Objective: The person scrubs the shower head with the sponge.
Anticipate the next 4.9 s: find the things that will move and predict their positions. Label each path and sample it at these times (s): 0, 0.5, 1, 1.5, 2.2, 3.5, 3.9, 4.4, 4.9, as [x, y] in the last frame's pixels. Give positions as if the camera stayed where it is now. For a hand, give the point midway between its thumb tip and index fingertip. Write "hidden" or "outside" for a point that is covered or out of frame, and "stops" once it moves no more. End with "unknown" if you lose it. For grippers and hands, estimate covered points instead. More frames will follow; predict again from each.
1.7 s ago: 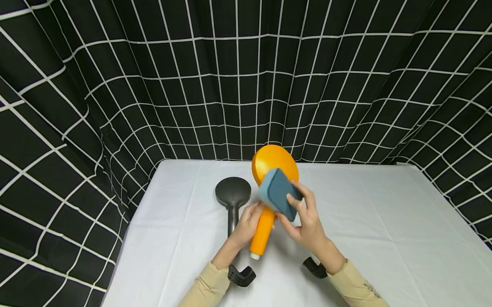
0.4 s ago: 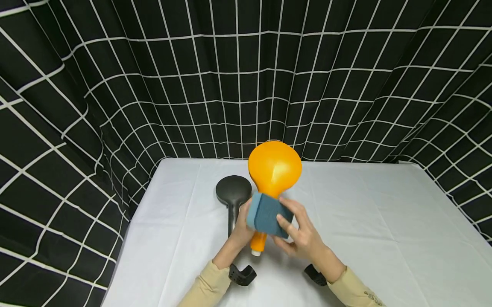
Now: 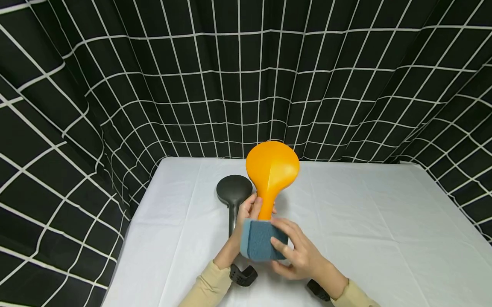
orange shower head: [270, 189] [269, 191] [270, 190] [267, 190] [271, 191] [277, 200] [278, 204] [276, 204] [272, 210]
blue sponge: [264, 240] [287, 197] [273, 219] [268, 235] [269, 245] [306, 216] [306, 219] [305, 219] [306, 224]
left hand: [272, 201] [274, 201] [271, 202] [270, 200] [273, 202] [282, 207] [284, 210] [281, 209] [250, 200]
right hand: [276, 242] [293, 212] [283, 230] [281, 242] [282, 247] [312, 221] [310, 225] [308, 226] [315, 219]

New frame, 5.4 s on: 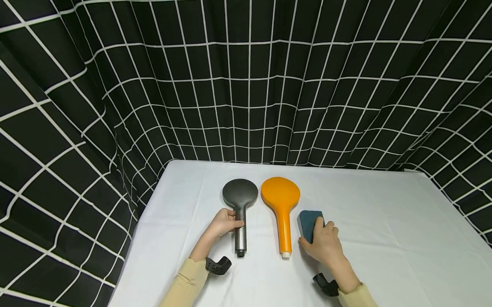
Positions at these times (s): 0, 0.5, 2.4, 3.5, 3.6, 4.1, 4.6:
dark gray shower head: [241, 208] [241, 203] [269, 205] [262, 207] [267, 202] [264, 205] [260, 210]
blue sponge: [311, 225] [303, 209] [294, 161] [270, 185] [295, 167] [274, 191] hidden
left hand: [246, 220] [251, 216] [273, 224] [272, 220] [273, 220] [272, 219] [269, 217]
right hand: [315, 232] [307, 214] [291, 171] [277, 196] [294, 179] [284, 202] unknown

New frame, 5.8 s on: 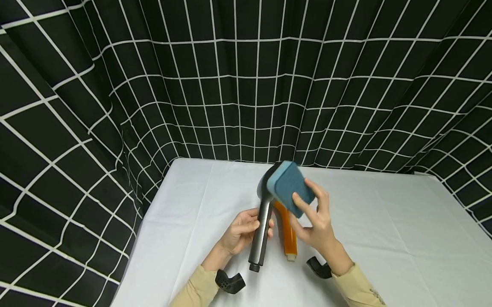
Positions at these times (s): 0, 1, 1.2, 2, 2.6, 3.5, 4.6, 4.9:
dark gray shower head: [266, 205] [273, 202] [277, 204] [270, 199] [265, 201] stops
blue sponge: [291, 188] [313, 171] [318, 164] [316, 172] [305, 177] [303, 180] [293, 182] [272, 201]
left hand: [272, 221] [276, 217] [276, 216] [265, 209] [257, 206] [258, 206] [256, 205] [255, 209]
right hand: [300, 200] [324, 179] [330, 170] [329, 175] [318, 181] [305, 191] [290, 197] [278, 210]

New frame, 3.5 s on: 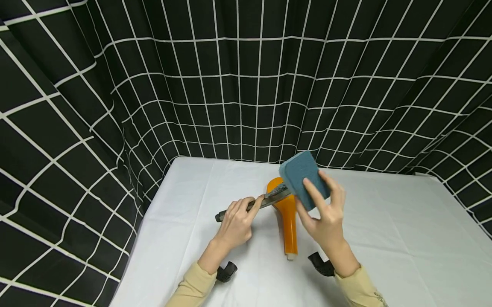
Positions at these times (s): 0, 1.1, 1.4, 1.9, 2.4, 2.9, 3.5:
dark gray shower head: [266, 200] [265, 198] [263, 201] [273, 191] [268, 197] [275, 208] [273, 208]
blue sponge: [304, 180] [294, 182] [273, 200] [273, 200] [314, 191] [287, 186] [284, 191]
left hand: [259, 205] [257, 205] [256, 209] [264, 212] [268, 209] [280, 214] [281, 217]
right hand: [306, 190] [291, 197] [279, 210] [279, 211] [318, 199] [292, 198] [291, 196]

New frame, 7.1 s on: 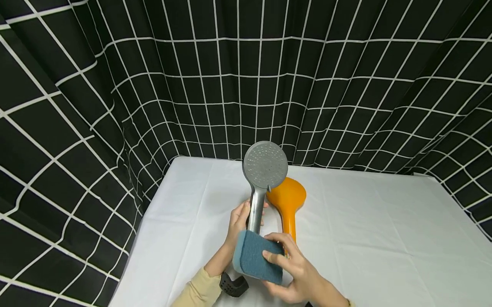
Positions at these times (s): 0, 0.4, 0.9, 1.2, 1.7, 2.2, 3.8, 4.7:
blue sponge: [259, 258] [267, 212] [264, 228] [270, 215] [275, 212] [267, 226] [250, 258] [264, 215]
left hand: [262, 202] [267, 206] [268, 208] [269, 209] [270, 213] [267, 207] [265, 206] [268, 210]
right hand: [267, 262] [271, 227] [273, 239] [276, 229] [281, 223] [276, 237] [262, 259] [272, 227]

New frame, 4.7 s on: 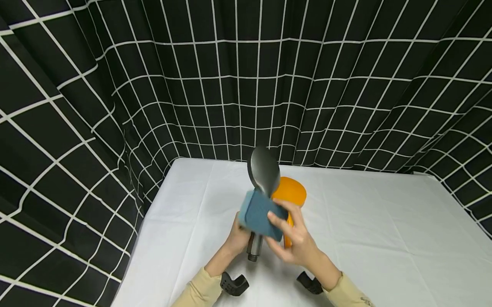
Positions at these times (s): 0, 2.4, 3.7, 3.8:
blue sponge: [264, 215] [254, 252] [254, 259] [256, 253]
left hand: [268, 210] [263, 199] stops
right hand: [272, 226] [265, 253] [267, 258] [268, 254]

